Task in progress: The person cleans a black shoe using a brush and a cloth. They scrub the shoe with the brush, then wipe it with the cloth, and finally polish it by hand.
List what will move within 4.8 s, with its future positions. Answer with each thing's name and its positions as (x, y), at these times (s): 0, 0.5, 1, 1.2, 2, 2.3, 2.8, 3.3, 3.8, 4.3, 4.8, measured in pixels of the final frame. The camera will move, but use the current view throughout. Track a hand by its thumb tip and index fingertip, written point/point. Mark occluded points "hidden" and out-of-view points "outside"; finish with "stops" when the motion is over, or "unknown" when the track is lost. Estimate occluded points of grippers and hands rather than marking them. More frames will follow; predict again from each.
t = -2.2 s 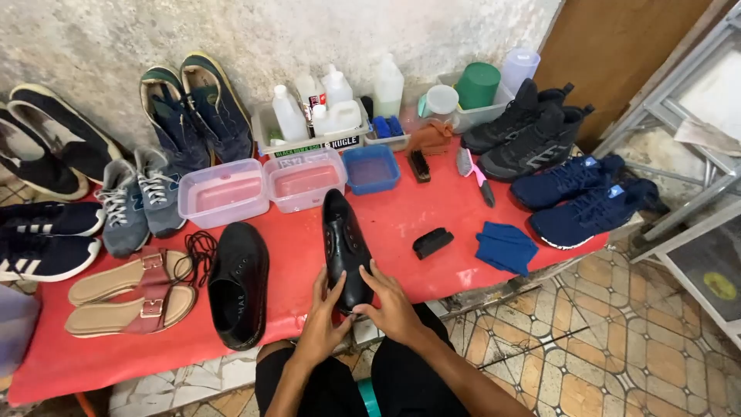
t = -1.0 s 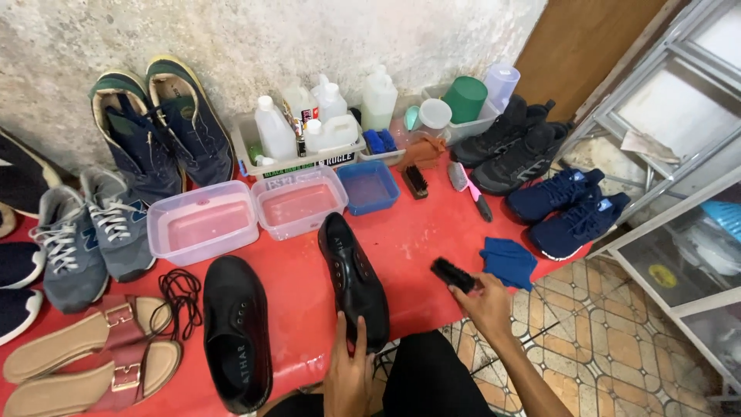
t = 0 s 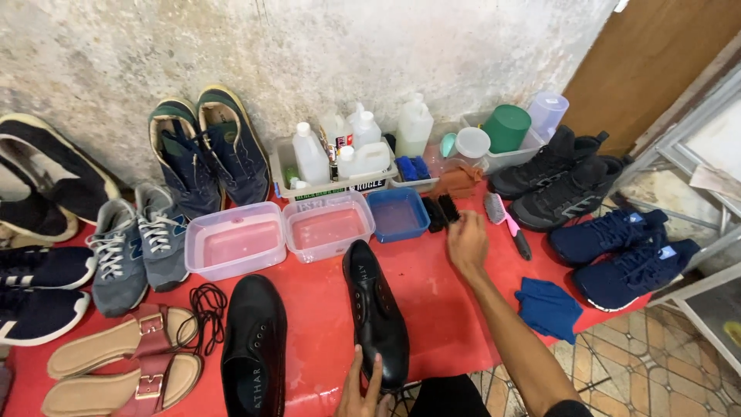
brown wooden shoe brush: (448, 208) (449, 212) (443, 242) (442, 250) (401, 204) (369, 187) (388, 186) (397, 209) (399, 203) (401, 203) (418, 208)
left hand: (384, 394)/(379, 357) (385, 394)/(377, 357) (403, 365)/(384, 317) (402, 376)/(383, 318) (394, 384)/(383, 348) (397, 389)/(383, 350) (399, 386)/(383, 350) (398, 386)/(384, 349) (399, 381)/(384, 351) stops
right hand: (458, 224)/(460, 214) (449, 228)/(458, 219) (433, 239)/(434, 223) (433, 253)/(437, 228) (402, 212)/(395, 197) (369, 193)/(362, 176) (393, 192)/(380, 175) (400, 214)/(389, 202) (398, 208)/(393, 192) (400, 209)/(404, 182) (414, 215)/(426, 204)

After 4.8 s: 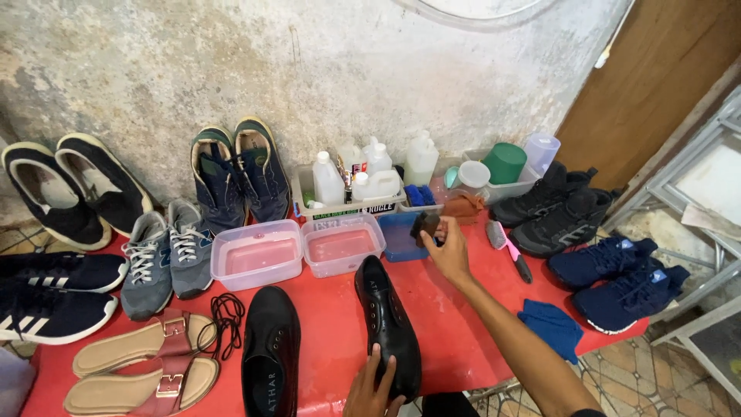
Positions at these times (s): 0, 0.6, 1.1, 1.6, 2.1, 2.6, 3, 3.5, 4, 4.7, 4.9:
brown wooden shoe brush: (427, 227) (417, 336) (403, 336) (395, 350) (407, 355) (410, 345) (409, 336) (401, 352) (403, 363) (408, 364) (409, 341)
left hand: (405, 391)/(392, 358) (402, 394)/(388, 370) (394, 403)/(409, 384) (406, 399)/(410, 385) (399, 398)/(408, 386) (398, 400)/(409, 383) (399, 402)/(409, 384) (399, 401)/(409, 385) (392, 389)/(380, 363) (392, 389)/(387, 364) (394, 388)/(371, 355)
right hand: (424, 232)/(435, 223) (413, 348)/(403, 322) (405, 347)/(392, 324) (398, 362)/(382, 341) (411, 364)/(395, 343) (414, 354)/(401, 333) (414, 344)/(397, 326) (398, 369)/(385, 346) (391, 383)/(399, 352) (410, 376)/(403, 350) (413, 351)/(411, 332)

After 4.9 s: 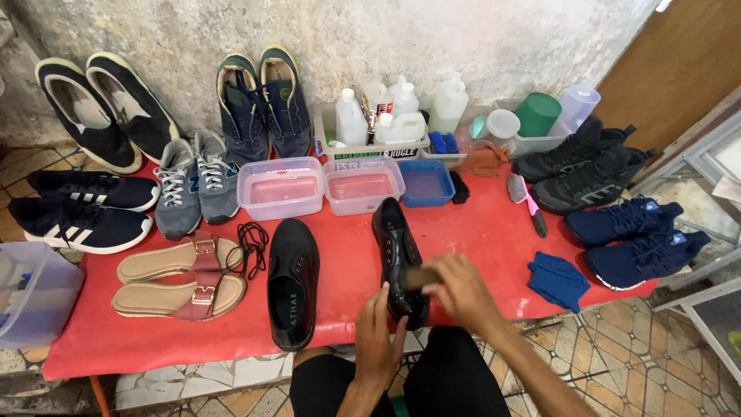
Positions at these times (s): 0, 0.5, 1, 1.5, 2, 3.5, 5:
brown wooden shoe brush: (421, 277) (374, 171) (368, 176) (368, 171) (386, 172) (363, 179) (368, 171)
left hand: (404, 316)/(385, 286) (411, 334)/(414, 307) (414, 332)/(416, 309) (410, 336)/(414, 310) (405, 329)/(412, 307) (411, 336)/(419, 307) (410, 307)/(416, 306)
right hand: (424, 285)/(424, 269) (378, 178)/(374, 160) (372, 180)/(369, 165) (371, 178)/(370, 161) (384, 179)/(388, 163) (373, 183)/(364, 168) (368, 175)/(370, 160)

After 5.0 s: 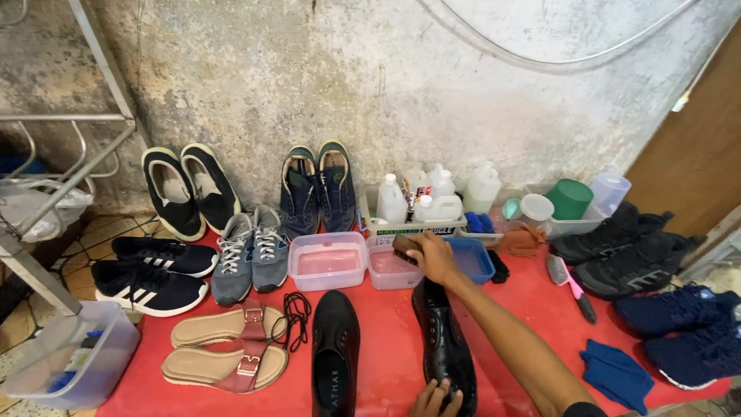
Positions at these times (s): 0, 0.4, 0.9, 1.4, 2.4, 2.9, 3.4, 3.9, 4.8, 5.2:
black leather shoe: (443, 344) (443, 341) (447, 342) (448, 343) (460, 345) (455, 335) (447, 342) (443, 347) (446, 350) (439, 346)
brown wooden shoe brush: (408, 247) (424, 246) (481, 356) (480, 365) (482, 365) (465, 374) (470, 384) (468, 381) (477, 367) (464, 378)
left hand: (454, 394)/(461, 393) (448, 409)/(458, 388) (445, 411)/(450, 395) (445, 411)/(449, 395) (442, 368)/(447, 335) (443, 341)/(446, 304) (433, 343)/(438, 308) (440, 312)/(436, 296) (459, 337)/(442, 307) (449, 340)/(438, 305)
right hand: (408, 251)/(410, 236) (431, 244)/(426, 234) (486, 372)/(486, 347) (479, 380)/(481, 356) (476, 383)/(472, 353) (451, 398)/(453, 368) (457, 410)/(459, 378) (452, 411)/(457, 367) (454, 387)/(467, 351) (448, 409)/(451, 368)

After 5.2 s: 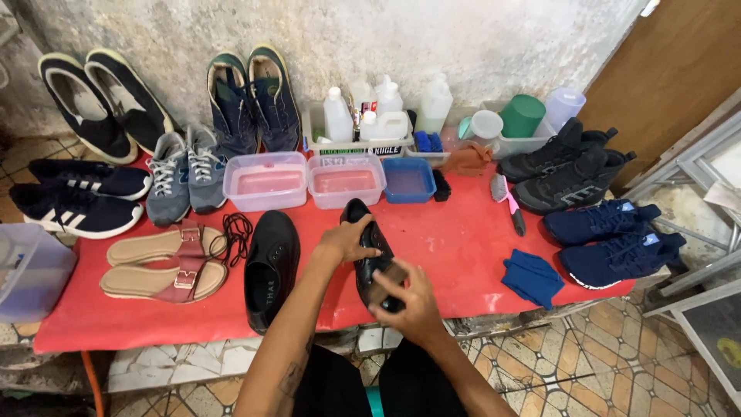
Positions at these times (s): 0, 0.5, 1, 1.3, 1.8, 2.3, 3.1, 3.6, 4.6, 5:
brown wooden shoe brush: (386, 283) (390, 276) (390, 269) (390, 271) (400, 265) (398, 269) (387, 282) (379, 283) (389, 279) (402, 275)
right hand: (370, 308)/(374, 274) (374, 300)/(380, 266) (376, 289)/(387, 259) (375, 291)/(385, 261) (383, 284)/(395, 258) (382, 287)/(392, 260) (373, 309)/(379, 274) (366, 307)/(373, 274) (376, 304)/(384, 274) (386, 298)/(396, 269)

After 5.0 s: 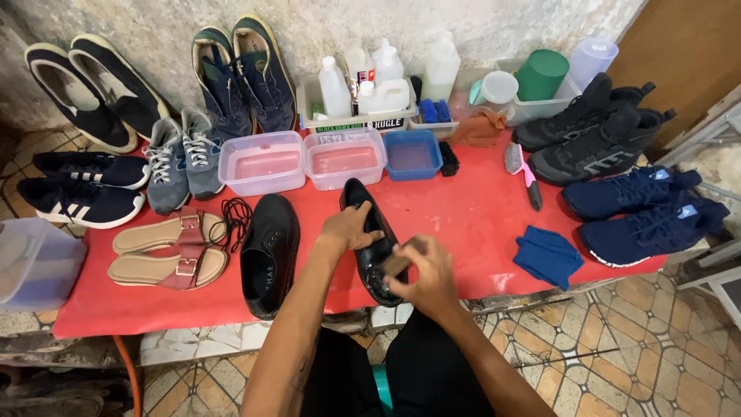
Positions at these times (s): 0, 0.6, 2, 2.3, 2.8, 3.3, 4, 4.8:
brown wooden shoe brush: (402, 259) (388, 269) (405, 252) (391, 263) (377, 261) (376, 263) (406, 257) (412, 251)
left hand: (382, 235)/(367, 215) (381, 235)/(366, 215) (382, 236)/(367, 213) (381, 236)/(367, 213) (382, 235)/(368, 213) (377, 230)/(365, 215) (373, 221)/(366, 210) (373, 223)/(365, 214)
right hand: (386, 283)/(396, 253) (378, 299)/(381, 262) (392, 274)/(399, 246) (373, 277)/(387, 255) (369, 281)/(374, 263) (364, 280)/(371, 264) (389, 278)/(399, 247) (396, 272)/(407, 241)

